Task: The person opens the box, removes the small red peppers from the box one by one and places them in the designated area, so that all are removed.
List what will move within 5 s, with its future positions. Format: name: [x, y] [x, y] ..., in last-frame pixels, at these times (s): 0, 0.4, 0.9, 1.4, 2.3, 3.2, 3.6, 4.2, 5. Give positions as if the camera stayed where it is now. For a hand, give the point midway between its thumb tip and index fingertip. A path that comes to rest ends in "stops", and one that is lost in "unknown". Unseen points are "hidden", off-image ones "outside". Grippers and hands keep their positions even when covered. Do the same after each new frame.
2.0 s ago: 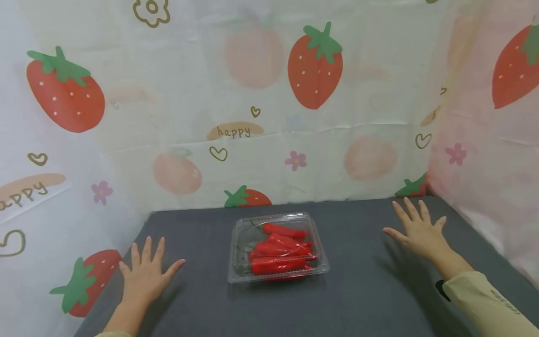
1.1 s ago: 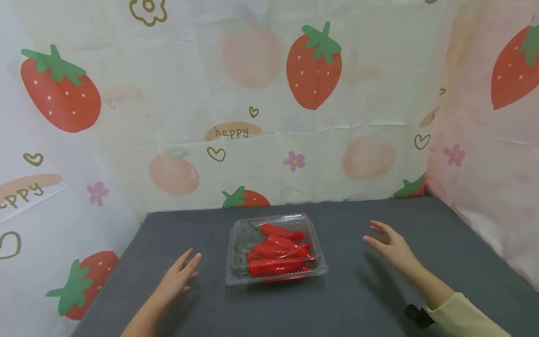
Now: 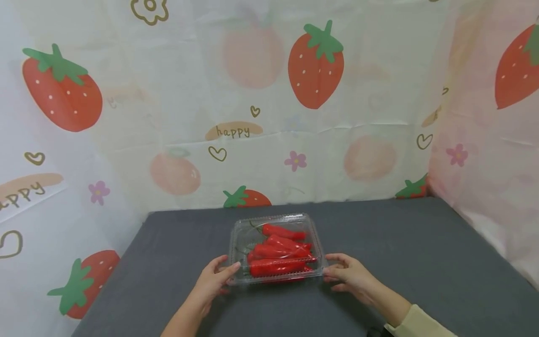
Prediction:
left hand: [233, 254] [233, 256] [237, 257] [239, 260] [246, 275] [235, 264] [234, 255] stops
right hand: [317, 257] [315, 257] [312, 259] [313, 268] [320, 271] [323, 252] [326, 247] [322, 243] [320, 223]

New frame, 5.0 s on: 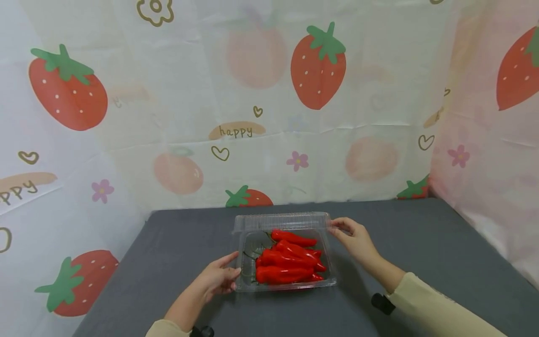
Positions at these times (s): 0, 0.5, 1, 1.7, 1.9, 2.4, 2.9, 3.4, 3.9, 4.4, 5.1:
right hand: [322, 222] [319, 212] [317, 205] [314, 202] [314, 203] [312, 206] [312, 206] [312, 209] [313, 211] [313, 217] [306, 219]

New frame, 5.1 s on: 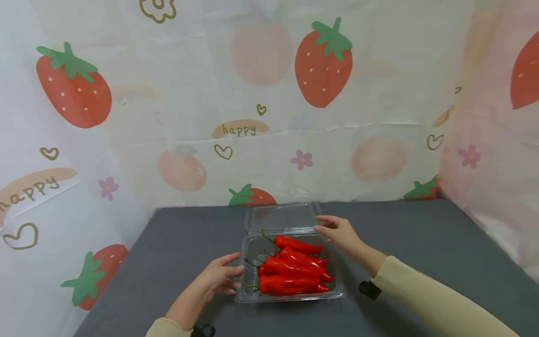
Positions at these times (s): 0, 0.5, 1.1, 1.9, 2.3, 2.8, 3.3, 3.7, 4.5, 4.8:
small red pepper: [286, 285] [286, 285] [286, 285] [286, 284] [287, 285] [287, 283] [288, 271] [299, 261] [314, 251] [320, 246]
right hand: [309, 219] [297, 240] [288, 259] [285, 274] [284, 275] [286, 273] [292, 263] [299, 256] [309, 244] [315, 239]

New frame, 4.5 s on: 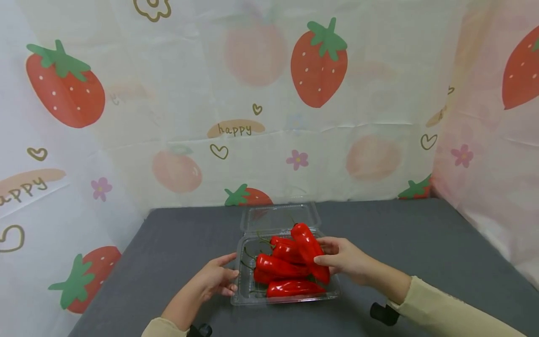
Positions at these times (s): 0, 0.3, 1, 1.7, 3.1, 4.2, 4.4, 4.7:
small red pepper: [310, 251] [316, 245] [326, 234] [333, 227] [340, 224] [343, 226] stops
right hand: [306, 244] [311, 239] [320, 230] [327, 223] [334, 221] [338, 223] stops

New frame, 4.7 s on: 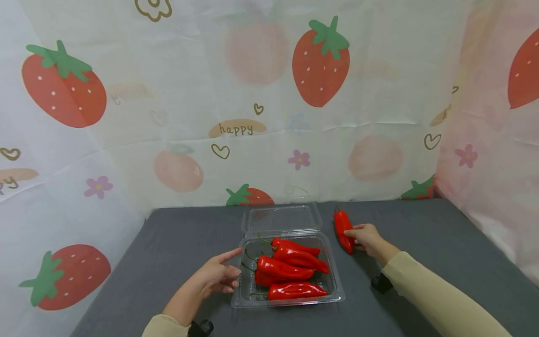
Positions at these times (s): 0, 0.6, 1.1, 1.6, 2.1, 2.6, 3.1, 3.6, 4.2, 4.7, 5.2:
right hand: [340, 227] [342, 227] [346, 228] [344, 227] [331, 230] [318, 232] [308, 239] [302, 244] [292, 250] stops

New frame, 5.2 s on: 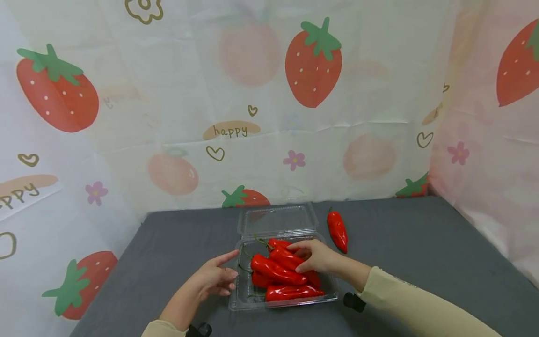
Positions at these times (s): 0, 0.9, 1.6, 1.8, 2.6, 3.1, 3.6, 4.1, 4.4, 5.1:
small red pepper: [295, 262] [302, 255] [323, 239] [330, 236] [350, 222] [358, 222] [362, 222] [362, 223] [362, 225] [362, 228]
right hand: [287, 254] [295, 246] [314, 231] [322, 228] [342, 214] [351, 212] [355, 212] [356, 214] [356, 216] [356, 219]

